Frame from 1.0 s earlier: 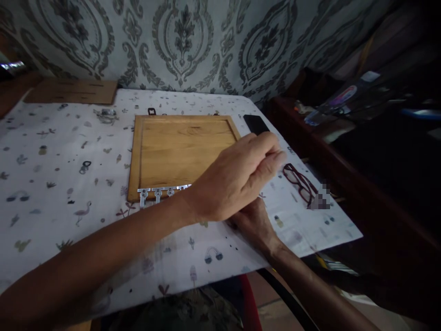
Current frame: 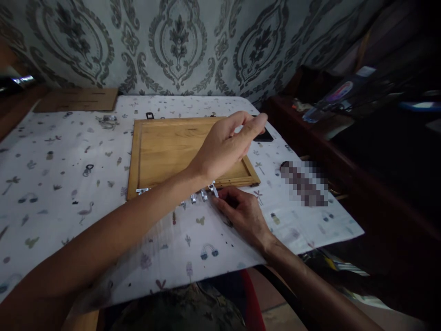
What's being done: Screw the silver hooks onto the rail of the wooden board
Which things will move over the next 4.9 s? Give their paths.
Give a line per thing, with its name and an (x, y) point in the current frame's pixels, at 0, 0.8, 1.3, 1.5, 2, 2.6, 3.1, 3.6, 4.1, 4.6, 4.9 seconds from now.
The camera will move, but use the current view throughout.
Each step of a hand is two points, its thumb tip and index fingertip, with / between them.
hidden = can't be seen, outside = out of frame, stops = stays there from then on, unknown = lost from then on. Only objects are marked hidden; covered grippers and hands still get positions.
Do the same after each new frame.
yellow and black screwdriver: hidden hidden (223, 147) (231, 147) hidden hidden hidden hidden hidden hidden (233, 150)
left hand: (264, 112)/(255, 138) (232, 149)/(231, 156) (223, 150)/(233, 143) (221, 150)/(229, 154) (225, 153)/(231, 160) (227, 152)/(233, 161) (232, 155)/(238, 162) (230, 157)/(237, 167) (231, 157)/(236, 164) (232, 148)/(247, 158) (266, 119)/(251, 155)

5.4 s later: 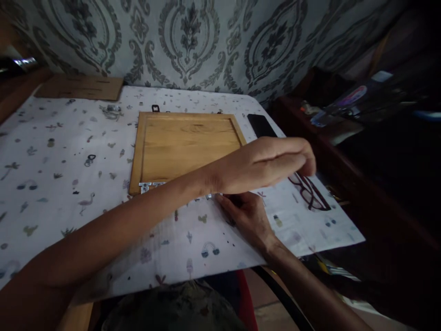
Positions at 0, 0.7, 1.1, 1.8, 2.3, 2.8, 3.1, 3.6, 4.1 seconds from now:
yellow and black screwdriver: (237, 159) (227, 173) hidden hidden (230, 136) (237, 135) (240, 134) (224, 172) hidden
left hand: (311, 152)/(305, 175) (301, 131)/(289, 153) (258, 99)/(249, 129) (282, 100)/(261, 141) (282, 93)/(255, 139) (288, 130)/(280, 145) (286, 100)/(261, 135) (290, 118)/(261, 144) (267, 153)/(259, 146)

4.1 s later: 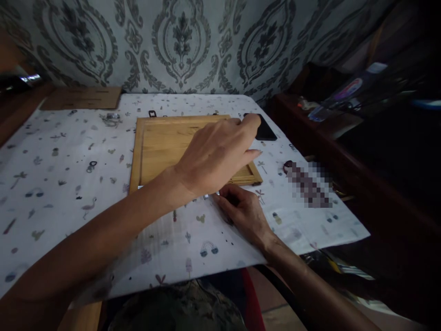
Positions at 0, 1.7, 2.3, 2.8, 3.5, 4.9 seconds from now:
left hand: (257, 151)/(248, 145) (230, 153)/(252, 145) (228, 152)/(232, 151) (228, 154)/(232, 154) (226, 158)/(242, 157) (275, 119)/(245, 162)

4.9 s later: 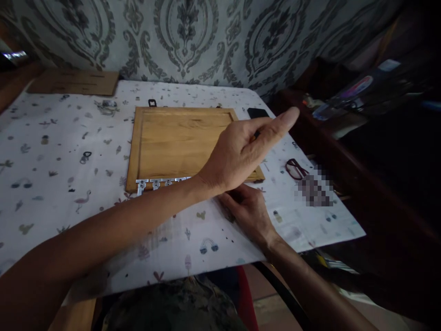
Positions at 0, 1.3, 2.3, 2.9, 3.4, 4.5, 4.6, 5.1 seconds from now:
left hand: (295, 110)/(256, 157) (332, 92)/(284, 148) (327, 95)/(258, 158) (288, 83)/(248, 146) (291, 93)/(247, 154) (282, 104)/(258, 134) (274, 107)/(260, 132) (268, 137)/(280, 145)

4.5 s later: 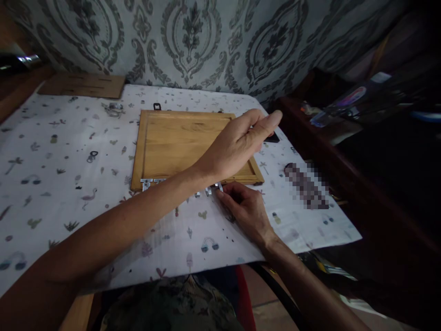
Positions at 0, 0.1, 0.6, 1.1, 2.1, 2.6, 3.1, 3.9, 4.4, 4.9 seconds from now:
yellow and black screwdriver: hidden hidden (222, 169) (232, 158) (255, 133) (258, 137) (261, 141) (251, 136) (226, 170) (247, 138)
left hand: (281, 111)/(259, 138) (273, 114)/(261, 136) (268, 141)/(278, 148) (263, 137)/(269, 142) (268, 134)/(279, 140) (301, 135)/(272, 148) (310, 122)/(265, 150) (285, 118)/(260, 144) (294, 127)/(274, 153) (288, 115)/(263, 146)

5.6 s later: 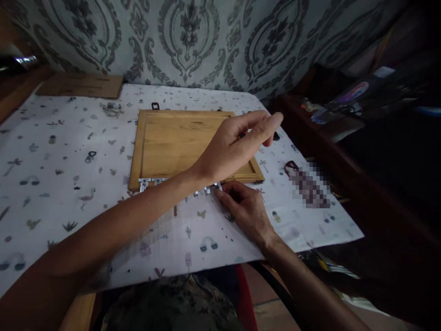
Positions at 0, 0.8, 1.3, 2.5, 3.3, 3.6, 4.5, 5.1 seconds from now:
yellow and black screwdriver: (243, 135) (241, 135) (215, 172) (245, 140) hidden hidden hidden (222, 171)
left hand: (286, 112)/(259, 146) (285, 112)/(258, 147) (271, 111)/(257, 141) (301, 122)/(264, 158) (294, 116)/(262, 149) (283, 120)/(256, 139) (307, 125)/(268, 142) (300, 113)/(269, 144)

